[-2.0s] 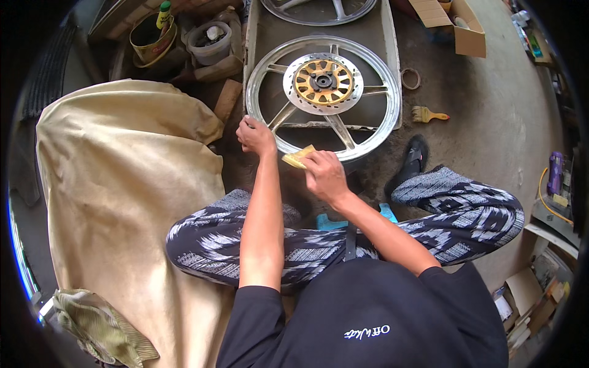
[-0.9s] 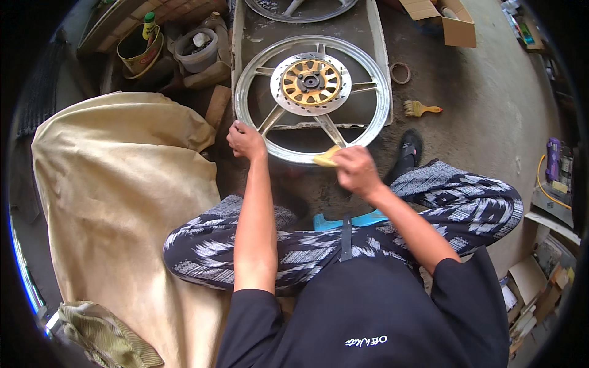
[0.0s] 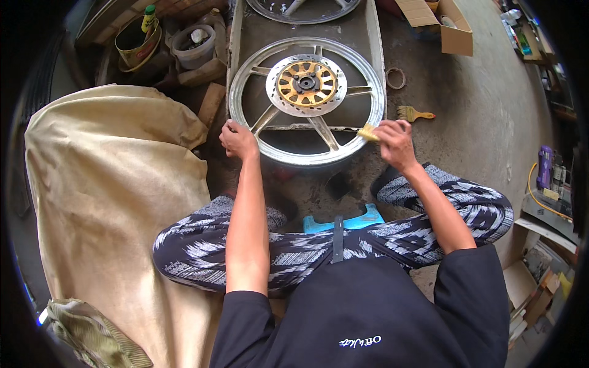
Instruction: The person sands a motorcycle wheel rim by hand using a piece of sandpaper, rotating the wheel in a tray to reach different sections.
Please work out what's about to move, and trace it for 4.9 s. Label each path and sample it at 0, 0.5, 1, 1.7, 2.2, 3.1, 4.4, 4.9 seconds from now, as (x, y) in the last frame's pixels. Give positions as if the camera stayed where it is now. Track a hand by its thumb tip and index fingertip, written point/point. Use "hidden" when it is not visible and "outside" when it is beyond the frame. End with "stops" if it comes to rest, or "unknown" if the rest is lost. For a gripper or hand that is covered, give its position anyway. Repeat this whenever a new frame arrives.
folded piece of sandpaper: (369, 133) (338, 147) (325, 153) (324, 156) (310, 162) (278, 157) (262, 151) (249, 143)
left hand: (231, 120)/(230, 123) (232, 120)/(230, 123) (232, 119)/(230, 122) (232, 120)/(230, 123) (236, 118)/(235, 120) (247, 130)/(242, 127) (250, 132)/(246, 129) (248, 134)/(244, 131)
right hand: (382, 141)/(375, 133) (354, 153)/(348, 148) (340, 159)/(333, 155) (331, 162)/(324, 155) (318, 165)/(305, 155) (284, 167)/(275, 156) (269, 161)/(262, 152) (258, 153)/(251, 143)

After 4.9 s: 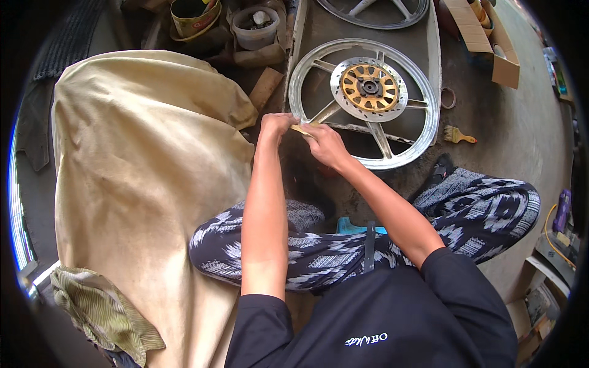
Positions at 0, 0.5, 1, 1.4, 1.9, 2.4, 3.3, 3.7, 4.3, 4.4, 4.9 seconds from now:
folded piece of sandpaper: (302, 130) (307, 141) (323, 151) (317, 144) (315, 140) (316, 137) (320, 142) (330, 143) (413, 141) (410, 141) (368, 158)
left hand: (300, 120)/(295, 116) (294, 120)/(288, 117) (292, 121)/(285, 117) (294, 123)/(286, 118) (296, 121)/(289, 117) (294, 121)/(288, 116) (295, 120)/(290, 117) (294, 118)/(288, 115) (336, 153)/(319, 154) (329, 154)/(315, 153) (290, 117)/(281, 110)
right hand: (310, 142)/(304, 130) (313, 154)/(306, 139) (325, 162)/(316, 149) (315, 154)/(312, 138) (316, 144)/(316, 141) (315, 138)/(317, 143) (318, 154)/(315, 144) (325, 156)/(321, 148) (420, 147)/(416, 140) (417, 147)/(414, 140) (373, 165)/(374, 162)

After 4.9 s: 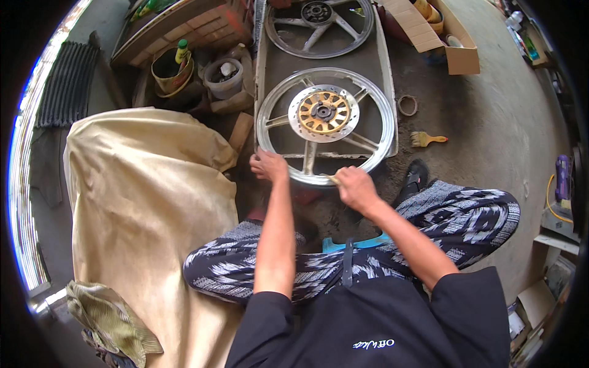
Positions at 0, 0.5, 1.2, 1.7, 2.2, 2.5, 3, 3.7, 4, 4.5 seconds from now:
silver motorcycle wheel with gold brake disc: (325, 121) (329, 129) (333, 133) (336, 139) (338, 138) (341, 138) (339, 138) (340, 137) (340, 135) (339, 131)
folded piece of sandpaper: (335, 179) (369, 166) (373, 170) (353, 186) (320, 189) (335, 188) (322, 189) (343, 191) (323, 183) (322, 163)
left hand: (266, 152)/(258, 147) (284, 161)/(269, 156) (288, 163)/(274, 161) (286, 165)/(277, 165) (287, 166)/(278, 165) (290, 165)/(282, 163) (287, 167)/(281, 166) (290, 165)/(282, 162) (290, 161)/(281, 159) (292, 158)/(282, 154)
right hand: (341, 185)/(341, 182) (379, 173)/(372, 165) (384, 177)/(376, 169) (363, 192)/(356, 187) (328, 196)/(322, 187) (346, 194)/(336, 184) (337, 196)/(327, 188) (356, 199)/(345, 190) (337, 190)/(326, 179) (335, 165)/(322, 156)

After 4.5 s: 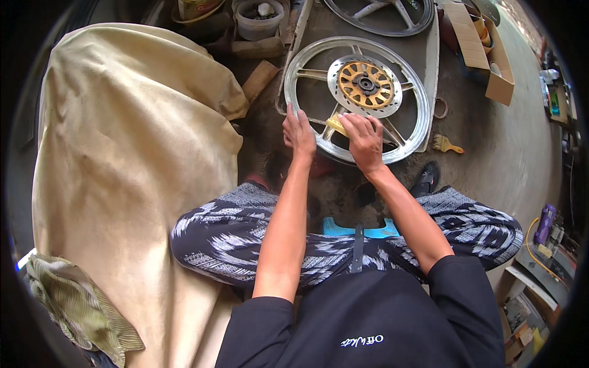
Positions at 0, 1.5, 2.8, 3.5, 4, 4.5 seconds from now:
silver motorcycle wheel with gold brake disc: (360, 95) (359, 84) (360, 80) (359, 82) (382, 66) (369, 53)
folded piece of sandpaper: (338, 124) (333, 120) (338, 110) (359, 135) (409, 108) (410, 105)
left hand: (300, 111)/(287, 104) (300, 103)/(287, 95) (302, 97)/(284, 92) (311, 109)/(309, 122) (339, 51)/(328, 57) (325, 22)/(315, 27)
right hand: (351, 130)/(341, 116) (339, 125)/(328, 122) (340, 123)/(329, 116) (369, 142)/(362, 130) (410, 116)/(410, 102) (412, 102)/(417, 104)

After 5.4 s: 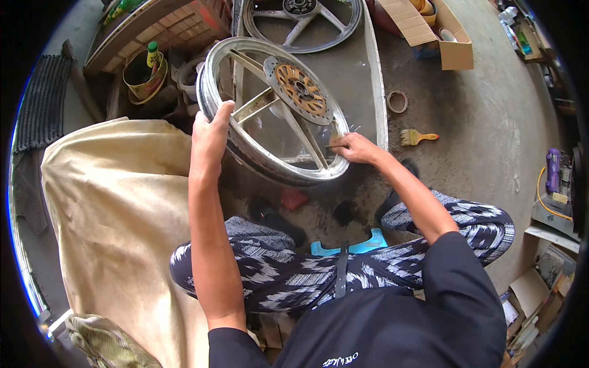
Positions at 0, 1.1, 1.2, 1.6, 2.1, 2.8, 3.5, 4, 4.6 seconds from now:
silver motorcycle wheel with gold brake disc: (279, 109) (289, 82) (294, 81) (290, 83) (294, 80) (294, 82) (312, 87) (325, 81) (320, 82)
folded piece of sandpaper: (335, 144) (320, 141) (321, 136) (315, 151) (323, 132) (324, 154) (313, 149) (321, 142) (330, 135)
left hand: (230, 102)/(225, 109) (264, 50)/(250, 52) (271, 49)/(256, 49) (272, 51)/(258, 45) (283, 47)/(264, 40) (293, 48)/(275, 35) (314, 66)/(272, 29) (314, 98)/(290, 42) (317, 63)/(289, 18)
right hand: (337, 150)/(331, 147) (326, 153)/(319, 146) (327, 144)/(321, 139) (320, 157)/(316, 152) (321, 143)/(318, 135) (329, 169)/(324, 160) (309, 161)/(303, 153) (290, 154)/(291, 160) (331, 149)/(329, 138)

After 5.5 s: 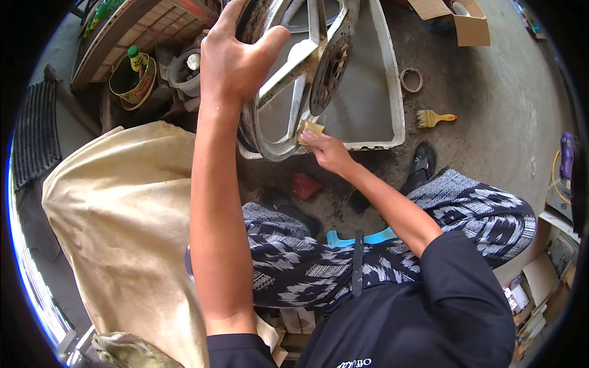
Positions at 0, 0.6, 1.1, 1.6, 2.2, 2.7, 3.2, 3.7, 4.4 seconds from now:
silver motorcycle wheel with gold brake disc: (300, 63) (300, 61) (300, 66) (300, 65) (324, 73) (291, 68) (327, 103) (333, 116) (320, 107)
folded piece of sandpaper: (310, 132) (293, 145) (297, 149) (296, 153) (348, 146) (365, 138) (398, 129) (411, 137) (403, 132)
left hand: (278, 27)/outside (283, 24)/outside (275, 35)/outside (291, 38)/(267, 21) (337, 9)/(344, 43) (337, 20)/(305, 60) (403, 145)/(357, 119) (384, 182)/(368, 166) (357, 174)/(344, 160)
right hand: (311, 140)/(302, 132) (298, 151)/(295, 143) (297, 149)/(292, 140) (298, 158)/(296, 151) (342, 146)/(341, 148) (374, 134)/(372, 143) (395, 131)/(387, 131) (410, 134)/(400, 133) (402, 132)/(396, 140)

